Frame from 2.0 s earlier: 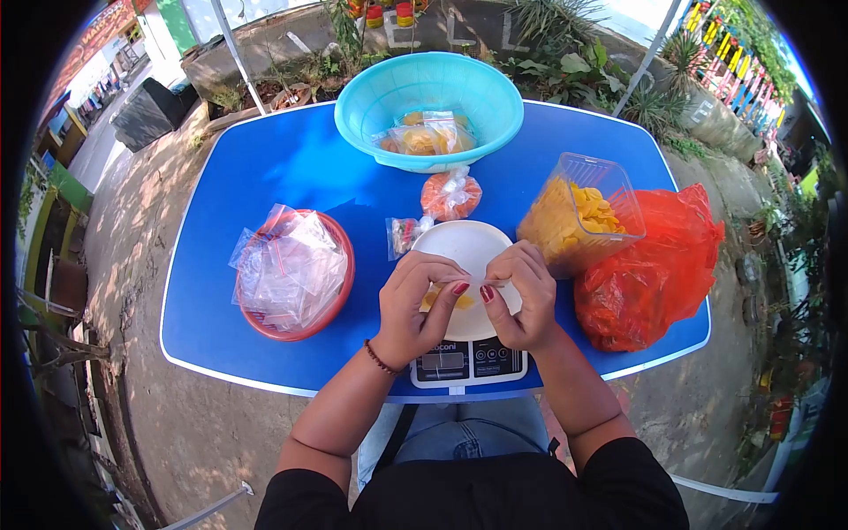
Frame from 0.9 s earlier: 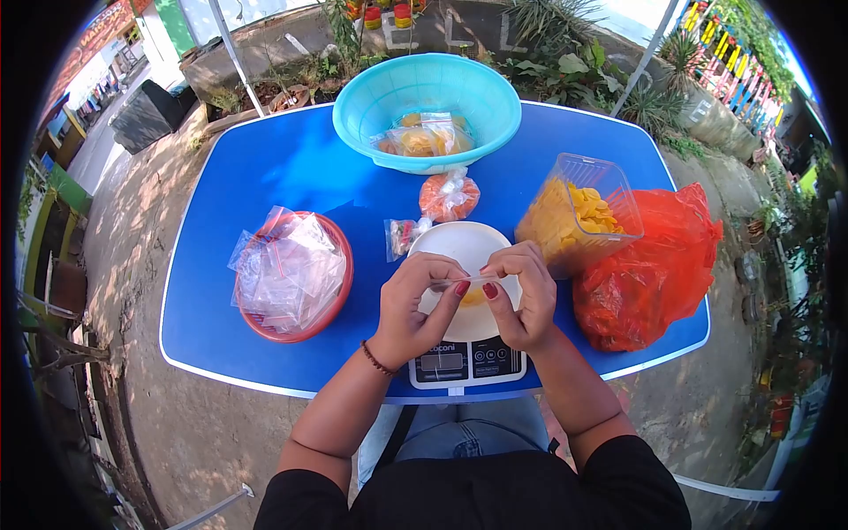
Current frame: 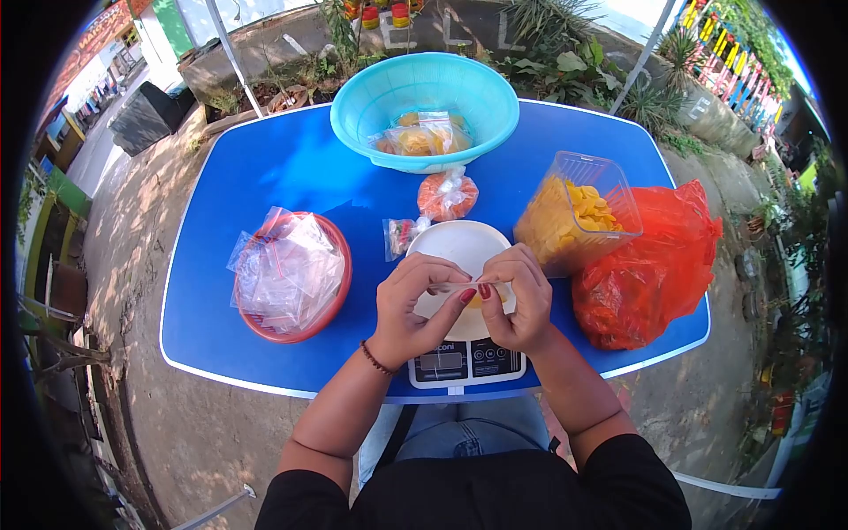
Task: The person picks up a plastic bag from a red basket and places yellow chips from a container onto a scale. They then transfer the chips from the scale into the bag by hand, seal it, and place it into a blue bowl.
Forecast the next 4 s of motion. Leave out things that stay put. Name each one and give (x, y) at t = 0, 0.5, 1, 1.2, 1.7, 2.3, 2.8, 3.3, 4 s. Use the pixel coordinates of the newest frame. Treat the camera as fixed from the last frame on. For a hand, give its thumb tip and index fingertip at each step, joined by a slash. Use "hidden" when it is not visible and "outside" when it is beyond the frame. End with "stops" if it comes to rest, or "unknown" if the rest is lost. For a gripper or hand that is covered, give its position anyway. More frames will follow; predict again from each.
clear zip bag of yellow chips: (472, 295) (476, 297) (471, 299) (475, 289) (470, 253) (458, 231) (455, 213) (436, 123) (428, 133)
left hand: (464, 287)/(458, 283) (468, 293)/(462, 288) (467, 292)/(460, 289) (454, 284)/(451, 281) (453, 268)/(442, 244) (447, 259)/(429, 237) (432, 255)/(429, 239) (422, 167)/(421, 131) (278, 295)/(269, 267)
right hand: (485, 286)/(488, 281) (488, 289)/(492, 286) (481, 291)/(484, 287) (495, 278)/(495, 275) (476, 276)/(475, 262) (470, 274)/(481, 250) (475, 253)/(477, 235) (449, 167)/(462, 122) (298, 274)/(283, 261)

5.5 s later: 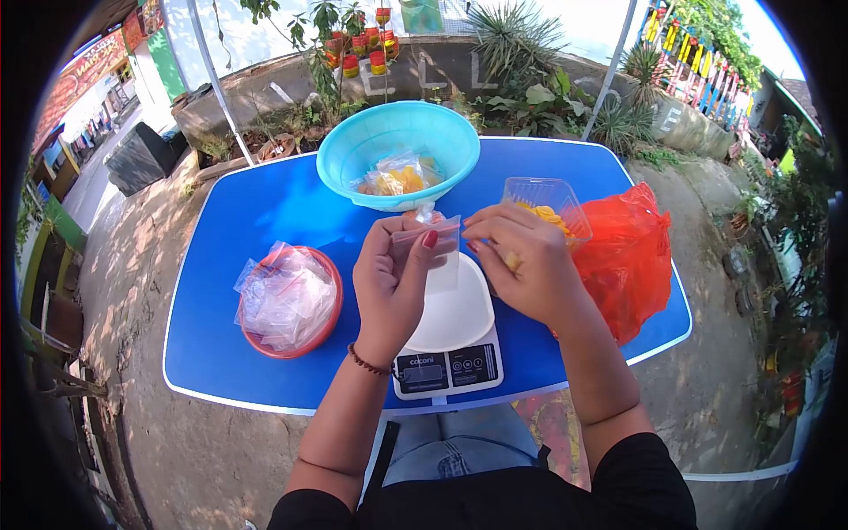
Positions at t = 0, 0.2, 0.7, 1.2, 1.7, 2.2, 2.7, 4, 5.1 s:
small clear zip bag: (427, 252) (482, 244) (528, 262) (526, 265) (526, 265) (526, 267) (508, 268) (388, 281) (381, 286)
handful of yellow chips: hidden hidden hidden hidden hidden (527, 222) (552, 203) (439, 290) (439, 296)
left hand: (431, 237)/(425, 226) (501, 234)/(491, 224) (528, 267)/(527, 252) (531, 270)/(526, 253) (530, 270)/(527, 255) (528, 273)/(527, 258) (514, 272)/(509, 264) (391, 273)/(386, 270) (383, 275)/(373, 269)
right hand: (485, 248)/(476, 234) (543, 217)/(536, 204) (537, 241)/(521, 208) (538, 236)/(525, 206) (540, 234)/(522, 211) (538, 232)/(528, 210) (555, 207)/(546, 191) (435, 298)/(433, 284) (454, 281)/(444, 269)

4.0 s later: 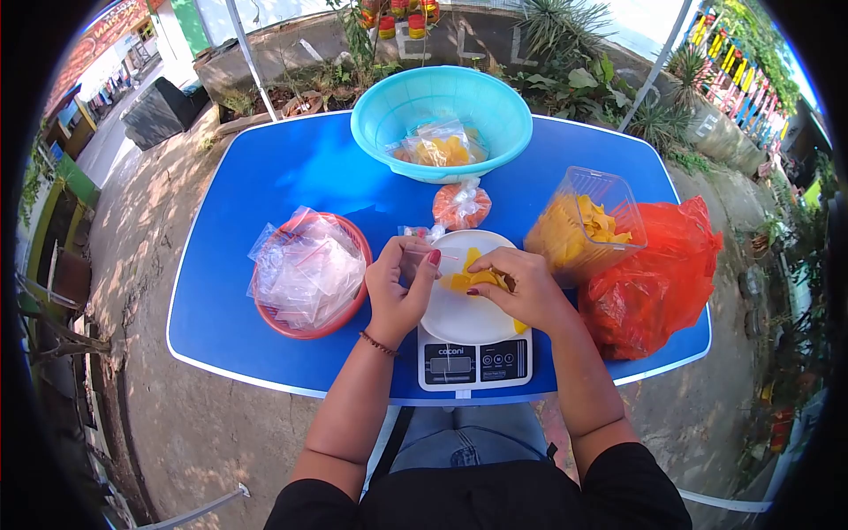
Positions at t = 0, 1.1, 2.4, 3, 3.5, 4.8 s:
small clear zip bag: (427, 264) (418, 269) (422, 273) (419, 264) (424, 241) (411, 241)
handful of yellow chips: (476, 276) (475, 281) (475, 281) (475, 281) (464, 280) (459, 278)
left hand: (432, 255)/(426, 251) (422, 257)/(411, 248) (428, 258)/(421, 256) (403, 242)/(417, 235) (425, 231)/(427, 218) (410, 238)/(408, 224)
right hand: (476, 288)/(475, 271) (499, 271)/(490, 257) (490, 295)/(489, 279) (493, 278)/(489, 270) (477, 305)/(468, 290) (473, 295)/(462, 270)

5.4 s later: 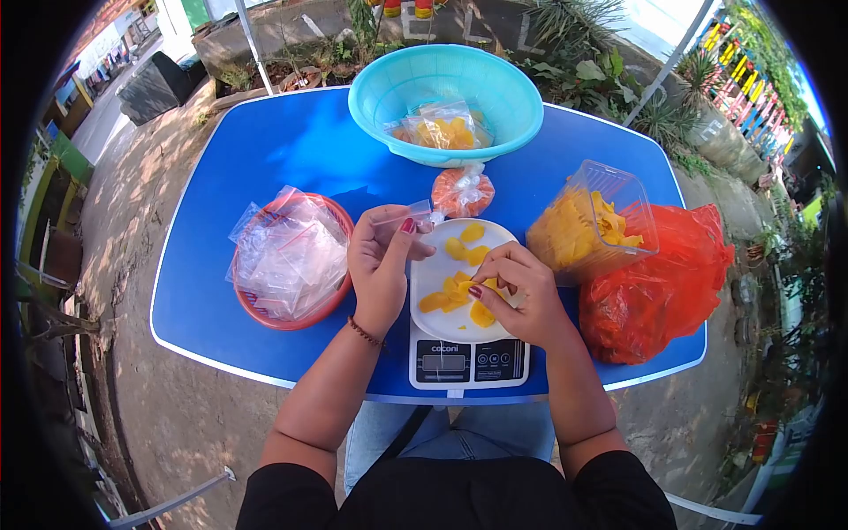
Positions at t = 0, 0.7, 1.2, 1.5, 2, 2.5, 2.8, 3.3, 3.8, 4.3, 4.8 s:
small clear zip bag: (407, 228) (405, 229) (405, 229) (406, 230) (406, 229) (404, 228) (406, 227) (414, 236) (554, 228) (507, 218) (431, 235)
yellow chip: hidden hidden hidden hidden hidden hidden (484, 296) (475, 279) (601, 215) hidden hidden
left hand: (406, 225)/(405, 210) (409, 224)/(407, 209) (410, 226)/(408, 211) (410, 225)/(408, 212) (410, 226)/(408, 209) (409, 226)/(407, 209) (409, 226)/(407, 210) (421, 235)/(418, 218) (558, 227)/(571, 207) (502, 210)/(511, 191) (435, 229)/(437, 215)
right hand: (479, 292)/(480, 281) (504, 280)/(488, 268) (494, 280)/(475, 247) (475, 298)/(448, 264) (477, 297)/(453, 264) (494, 296)/(481, 276) (492, 309)/(476, 291) (496, 277)/(493, 269) (615, 229)/(623, 222) (542, 254)/(541, 237) (488, 275)/(482, 261)

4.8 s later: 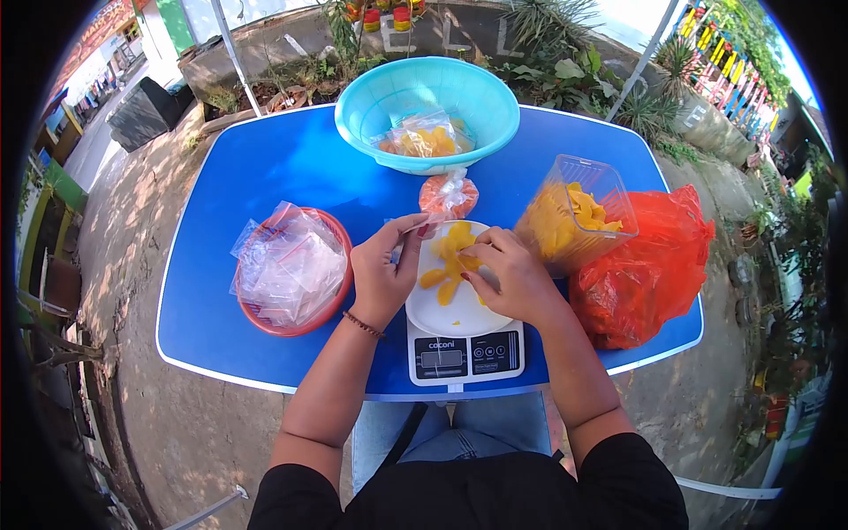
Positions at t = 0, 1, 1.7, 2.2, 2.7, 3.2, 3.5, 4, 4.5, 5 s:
small clear zip bag: (419, 237) (453, 261) (420, 244) (437, 260) (444, 258) (424, 250) (442, 271) (439, 258) (424, 253) (446, 271)
yellow chip: hidden hidden (461, 277) (480, 243) hidden hidden hidden hidden hidden hidden
yellow chip: hidden hidden hidden hidden hidden (465, 262) (488, 242) hidden hidden hidden
yellow chip: hidden hidden (457, 230) (457, 230) (457, 230) (457, 230) (457, 230) (457, 230) (466, 244) (468, 258)
left hand: (422, 231)/(423, 218) (454, 273)/(447, 248) (409, 227)/(422, 218) (438, 253)/(443, 239) (445, 257)/(446, 239) (427, 239)/(433, 231) (453, 268)/(448, 247) (437, 250)/(440, 236) (421, 236)/(425, 228) (457, 274)/(449, 249)
right hand: (476, 271)/(469, 258) (490, 256)/(488, 249) (465, 285)/(461, 264) (493, 250)/(496, 237) (489, 253)/(483, 235) (475, 262)/(467, 252) (497, 247)/(500, 240) (483, 250)/(470, 228) (478, 252)/(472, 244) (484, 256)/(487, 245)

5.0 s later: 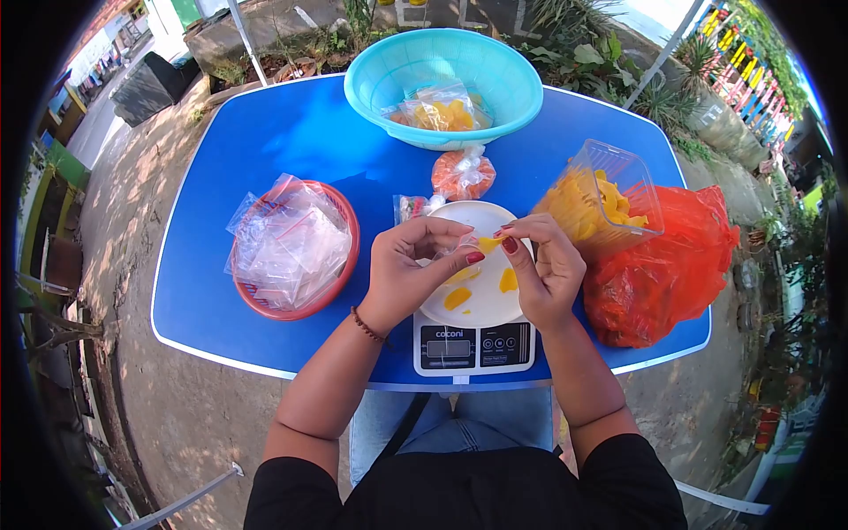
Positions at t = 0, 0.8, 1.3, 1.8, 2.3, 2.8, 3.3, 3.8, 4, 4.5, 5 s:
small clear zip bag: (460, 256) (421, 219) (450, 253) (458, 256) (427, 231) (425, 222) (444, 245) (451, 255) (452, 255) (457, 256) (472, 248)
yellow chip: (488, 244) (419, 205) hidden hidden hidden hidden hidden hidden hidden hidden hidden
yellow chip: hidden (464, 265) (511, 222) (451, 243) hidden hidden hidden hidden hidden hidden hidden
yellow chip: hidden (440, 280) (440, 280) (440, 280) (440, 280) (450, 276) (500, 226) (493, 235) (499, 234) (485, 243) (477, 256)
left hand: (472, 261)/(464, 232) (405, 196)/(423, 186) (467, 254)/(466, 225) (465, 247)/(477, 234) (393, 194)/(434, 200) (413, 202)/(423, 193) (463, 248)/(456, 216) (470, 263)/(468, 229) (470, 262)/(466, 229) (470, 260)/(470, 233) (472, 252)/(481, 237)
right hand: (504, 242)/(508, 231) (479, 261)/(464, 250) (515, 231)/(529, 211) (488, 262)/(485, 245) (486, 250)/(505, 249) (461, 281)/(456, 272) (518, 232)/(521, 222) (516, 235)/(518, 226) (523, 234)/(524, 226) (502, 243)/(502, 237) (503, 241)/(501, 232)

